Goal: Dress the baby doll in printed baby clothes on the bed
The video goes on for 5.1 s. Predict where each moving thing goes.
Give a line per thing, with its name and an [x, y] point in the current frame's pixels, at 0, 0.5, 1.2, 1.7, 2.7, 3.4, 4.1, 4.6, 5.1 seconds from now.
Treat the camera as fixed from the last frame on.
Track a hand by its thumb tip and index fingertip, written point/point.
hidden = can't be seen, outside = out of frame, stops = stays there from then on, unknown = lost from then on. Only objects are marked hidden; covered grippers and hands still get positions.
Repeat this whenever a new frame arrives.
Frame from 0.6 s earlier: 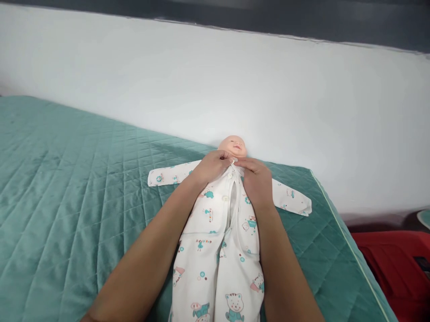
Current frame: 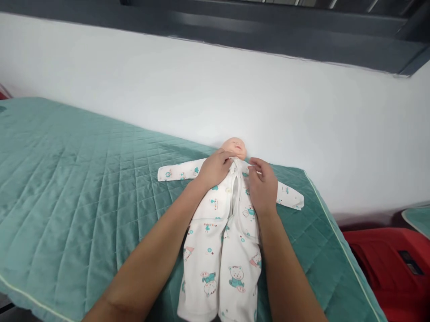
left hand: [231, 159]/[238, 158] [234, 175]/[234, 178] [233, 173]/[237, 181] [237, 175]/[236, 175] [237, 175]/[227, 170] [231, 178]/[233, 174] [232, 180]/[233, 183] [232, 196]/[229, 200] [233, 197]/[234, 198]
right hand: [250, 167]/[246, 160] [240, 177]/[241, 181] [237, 174]/[237, 179] [238, 177]/[237, 175] [228, 185]/[231, 170] [239, 176]/[236, 170] [238, 179]/[244, 189] [235, 197]/[241, 206] [233, 198]/[236, 200]

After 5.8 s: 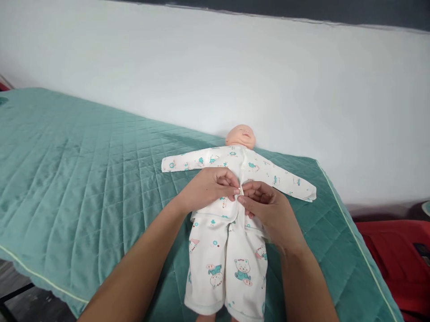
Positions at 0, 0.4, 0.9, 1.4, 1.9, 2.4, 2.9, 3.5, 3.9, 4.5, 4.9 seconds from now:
white printed baby jacket: [238, 179] [238, 178] [238, 177] [236, 185] [236, 190] [235, 188] [234, 188] [236, 188] [235, 190] [235, 196] [235, 199]
baby doll in printed romper: [231, 211] [231, 211] [231, 211] [231, 211] [231, 211] [231, 211] [231, 211] [230, 216] [229, 223] stops
left hand: [240, 191]/[237, 190] [241, 189]/[235, 185] [238, 193]/[233, 189] [228, 183]/[230, 184] [197, 226]/[201, 226] [193, 214]/[193, 214] [188, 219]/[188, 219] [200, 216]/[203, 214] [189, 221]/[187, 225] [224, 228]/[230, 227] [182, 308]/[195, 289]
right hand: [238, 195]/[242, 191] [233, 197]/[237, 189] [230, 198]/[238, 188] [257, 185]/[258, 189] [256, 253]/[250, 252] [264, 234]/[268, 232] [268, 235]/[270, 233] [259, 231]/[262, 232] [268, 240]/[267, 222] [245, 237]/[234, 230] outside/[220, 319]

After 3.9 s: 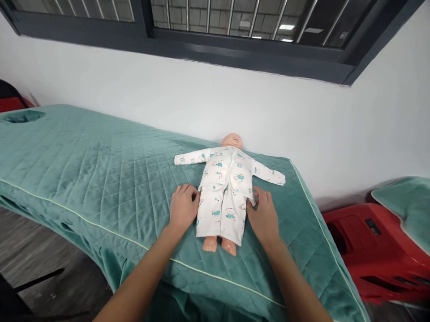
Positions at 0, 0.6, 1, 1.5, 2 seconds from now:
left hand: [198, 192]/[197, 195] [222, 189]/[226, 191] [197, 237]/[205, 226] [197, 231]/[200, 233] [193, 247]/[200, 241]
right hand: [250, 199]/[250, 190] [235, 193]/[228, 191] [229, 239]/[221, 230] [221, 232]/[215, 233] [229, 245]/[222, 241]

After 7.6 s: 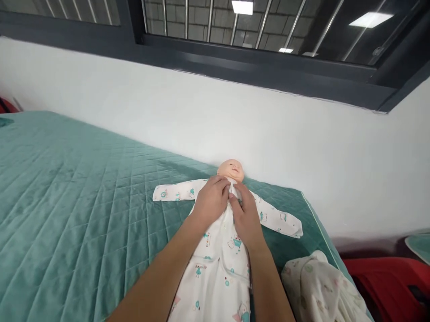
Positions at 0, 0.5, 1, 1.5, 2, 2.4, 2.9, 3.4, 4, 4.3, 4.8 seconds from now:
left hand: [227, 185]/[232, 186] [227, 186]/[234, 184] [228, 187]/[235, 186] [230, 187]/[235, 191] [230, 199]/[233, 202] [231, 204]/[230, 204] [231, 210]/[228, 214] [221, 230]/[222, 231] [220, 229]/[228, 226] [221, 228]/[226, 226] [222, 226]/[223, 227]
right hand: [233, 194]/[233, 184] [230, 195]/[229, 187] [232, 193]/[232, 182] [238, 194]/[238, 183] [231, 202]/[234, 184] [232, 202]/[233, 183] [237, 199]/[237, 185] [225, 222]/[234, 188] [222, 222]/[227, 192] [224, 221]/[227, 221] [224, 220]/[225, 227]

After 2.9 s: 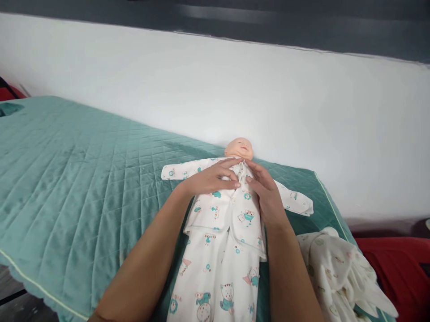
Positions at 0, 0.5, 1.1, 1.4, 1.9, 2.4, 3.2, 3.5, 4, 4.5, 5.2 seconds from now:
white printed baby jacket: [231, 197] [230, 197] [229, 196] [230, 196] [230, 196] [231, 195] [228, 188] [232, 188] [228, 187] [229, 187] [194, 195]
left hand: [241, 186]/[237, 190] [230, 205]/[231, 207] [229, 204]/[237, 201] [230, 203]/[235, 202] [232, 201]/[232, 202] [222, 182]/[220, 183] [197, 163]/[194, 159] [204, 168]/[204, 161] [191, 164]/[189, 161] [193, 165]/[190, 162] [194, 164]/[193, 163]
right hand: [247, 176]/[247, 162] [235, 198]/[244, 165] [231, 198]/[236, 168] [234, 197]/[237, 197] [233, 195]/[234, 202] [266, 181]/[261, 189] [267, 184]/[268, 175] [265, 189]/[262, 176] [263, 187]/[263, 175] [277, 189]/[278, 177] [202, 173]/[201, 169]

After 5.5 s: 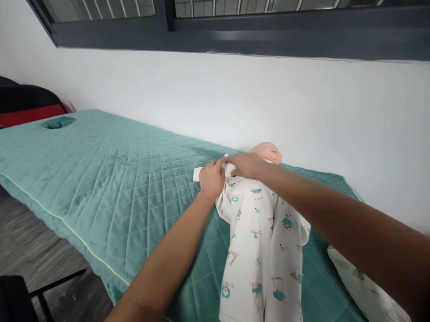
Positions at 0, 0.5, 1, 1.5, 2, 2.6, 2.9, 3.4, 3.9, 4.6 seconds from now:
white printed baby jacket: [223, 199] [226, 198] [223, 198] [223, 200] [303, 217] [300, 213] [300, 214] [298, 213] [291, 210] [298, 214]
baby doll in printed romper: [263, 220] [271, 219] [265, 222] [266, 225] [268, 231] [256, 220] [253, 219] [249, 217] [245, 216] [243, 219]
left hand: [219, 168]/[225, 158] [212, 175]/[221, 168] [216, 173]/[217, 167] [217, 175]/[222, 164] [299, 186]/[295, 187] [298, 187]/[296, 182] [297, 190]/[297, 188] [294, 189]/[297, 185] [283, 175]/[288, 172] [285, 185]/[289, 178]
right hand: [234, 172]/[229, 166] [248, 165]/[246, 165] [238, 171]/[236, 169] [284, 175]/[275, 169] [298, 194]/[293, 180] [316, 192]/[310, 179] [314, 191]/[306, 180] [317, 193]/[309, 181] [317, 198]/[311, 184] [326, 198]/[317, 188]

